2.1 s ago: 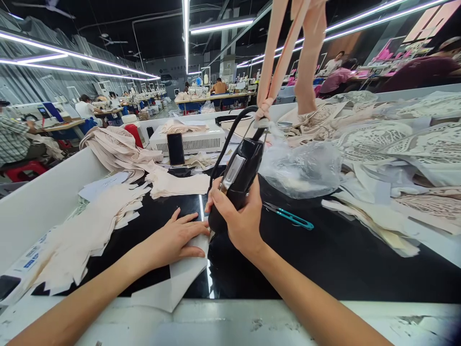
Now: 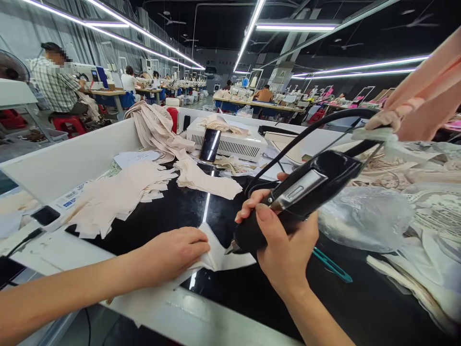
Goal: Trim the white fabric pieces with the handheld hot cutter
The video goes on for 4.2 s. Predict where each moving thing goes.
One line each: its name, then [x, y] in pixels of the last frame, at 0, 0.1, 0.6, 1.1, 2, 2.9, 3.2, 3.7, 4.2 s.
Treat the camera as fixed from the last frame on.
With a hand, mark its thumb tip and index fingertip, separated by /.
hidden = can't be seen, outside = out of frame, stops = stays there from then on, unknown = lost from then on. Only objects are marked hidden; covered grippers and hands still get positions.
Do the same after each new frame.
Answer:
black handheld hot cutter: [299, 198] [303, 198] [326, 216] [351, 233] [285, 184] [286, 191] [300, 194] [286, 195] [293, 200]
white fabric piece: [205, 258] [210, 260] [207, 263] [203, 268] stops
left hand: [198, 255]/[209, 254] [193, 252]/[212, 256] [207, 236]/[220, 240] [207, 242]/[214, 245] [206, 241]/[213, 247] [203, 243]/[210, 247] [211, 247]/[211, 252] [206, 255]/[212, 257] [202, 253]/[210, 258]
right hand: [253, 200]/[271, 195] [254, 200]/[272, 195] [263, 218]/[287, 190] [277, 230]/[298, 201] [239, 182]/[258, 169] [247, 188]/[263, 183] [257, 193]/[276, 191] [246, 196]/[265, 194] [251, 201]/[272, 198]

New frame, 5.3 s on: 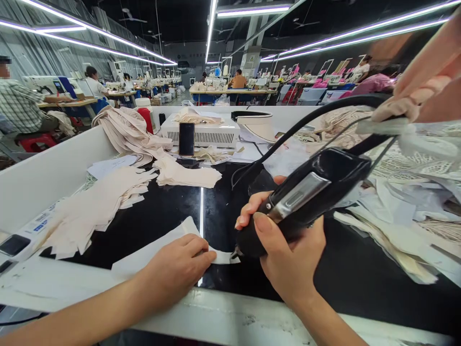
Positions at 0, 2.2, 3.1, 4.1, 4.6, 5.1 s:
black handheld hot cutter: [303, 200] [248, 157] stops
white fabric piece: [176, 244] [174, 247] [185, 175] [176, 176] stops
white fabric piece: hidden hidden hidden [122, 196] [122, 195] [151, 201]
left hand: [202, 259]/[212, 263] [198, 204]/[199, 206] [182, 165]/[179, 162] [124, 179]/[121, 174] [130, 173]/[127, 168] [146, 181]/[143, 183]
right hand: [247, 207]/[272, 201] [201, 241]/[193, 226] unknown

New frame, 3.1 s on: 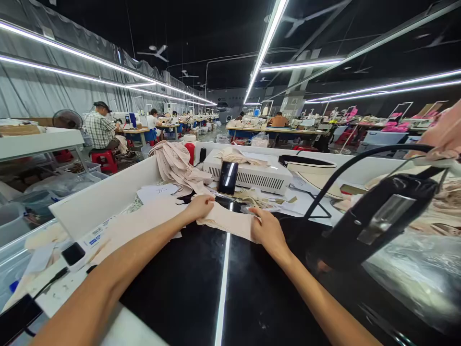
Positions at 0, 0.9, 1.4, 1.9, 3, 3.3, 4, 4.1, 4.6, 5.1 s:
white fabric piece: hidden [155, 223] [155, 221] [191, 245] [197, 295] [193, 296] [231, 278] [224, 285] [220, 288] [223, 295]
left hand: [218, 204]/[215, 198] [161, 205]/[159, 199] [168, 201]/[165, 196] [190, 221]/[186, 223] [222, 266]/[208, 271] [228, 276]/[207, 276] [224, 288]/[215, 284] [228, 341]/[223, 309] [219, 335]/[224, 322] [221, 337]/[231, 335]

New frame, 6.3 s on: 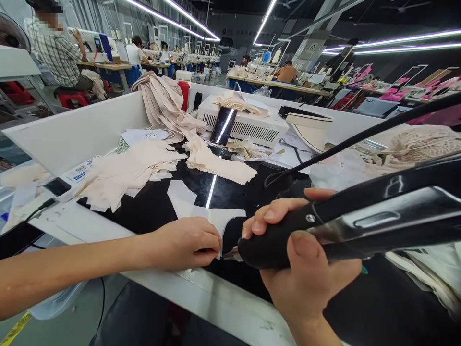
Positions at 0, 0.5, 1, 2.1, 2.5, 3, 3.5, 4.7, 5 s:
black handheld hot cutter: [367, 221] [365, 219] [364, 220] [362, 220] [374, 215] [361, 210] [359, 212] [394, 188] [394, 186]
white fabric piece: [206, 216] [208, 217] [208, 215] [209, 216] [209, 216] [208, 216] [208, 216] [193, 226] [189, 218]
left hand: [215, 249]/[217, 261] [222, 251]/[220, 256] [222, 250]/[223, 254] [212, 248]/[221, 261] [211, 247]/[220, 261] [211, 248]/[220, 262] [212, 246]/[222, 258] [230, 247]/[238, 251] [237, 251]/[241, 241]
right hand: [290, 222]/[311, 195] [283, 221]/[306, 195] [281, 220]/[304, 196] [282, 215]/[304, 193] [294, 209]/[315, 191] [277, 206]/[304, 192] [274, 208]/[299, 192] [301, 181]/[321, 183] [296, 184]/[314, 186]

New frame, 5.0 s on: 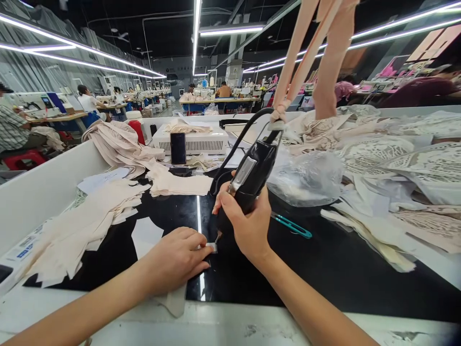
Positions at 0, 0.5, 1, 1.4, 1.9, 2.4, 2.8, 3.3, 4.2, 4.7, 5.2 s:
black handheld hot cutter: [249, 179] [247, 181] [251, 177] [246, 180] [246, 185] [258, 188] [262, 182] [260, 182] [242, 180] [254, 180] [256, 185]
left hand: [210, 262]/[212, 251] [205, 258]/[210, 246] [205, 257]/[211, 247] [205, 257]/[211, 247] [203, 256]/[210, 249] [197, 253]/[199, 257] [196, 254]/[199, 260] [199, 254]/[199, 264] [199, 256]/[207, 261] [197, 257]/[206, 263] [196, 257]/[202, 265]
right hand: [217, 190]/[231, 186] [216, 190]/[229, 182] [219, 186]/[233, 184] [218, 188]/[230, 186] [218, 194]/[230, 192] [220, 197]/[238, 190] [224, 190]/[245, 177] [223, 193]/[242, 187] [209, 189]/[229, 184] [216, 189]/[236, 179] [219, 194]/[237, 183]

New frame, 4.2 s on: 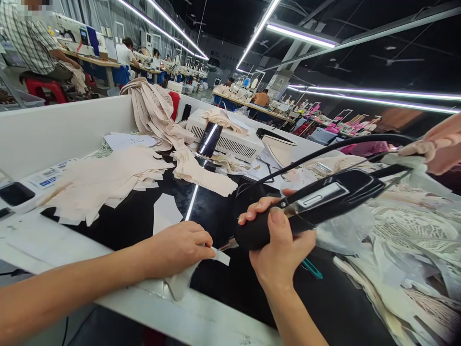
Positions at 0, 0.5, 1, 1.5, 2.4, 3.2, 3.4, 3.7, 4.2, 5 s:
black handheld hot cutter: [313, 206] [329, 212] [336, 219] [315, 215] [335, 233] [340, 235] [331, 239] [333, 243] [333, 247] [303, 214]
left hand: [204, 250]/[211, 258] [203, 250]/[209, 259] [202, 250]/[205, 260] [202, 249]/[206, 260] [181, 247]/[194, 256] [177, 251]/[188, 264] [174, 252]/[186, 265] [175, 249]/[184, 262] [185, 262]/[187, 267] [198, 299]/[206, 266]
right hand: [267, 199]/[282, 201] [276, 203]/[293, 198] [282, 210]/[297, 204] [268, 211]/[285, 204] [273, 222]/[295, 214] [276, 226]/[294, 222] [269, 228]/[286, 228] [262, 231]/[287, 229] [260, 234]/[290, 230] [258, 210]/[272, 200]

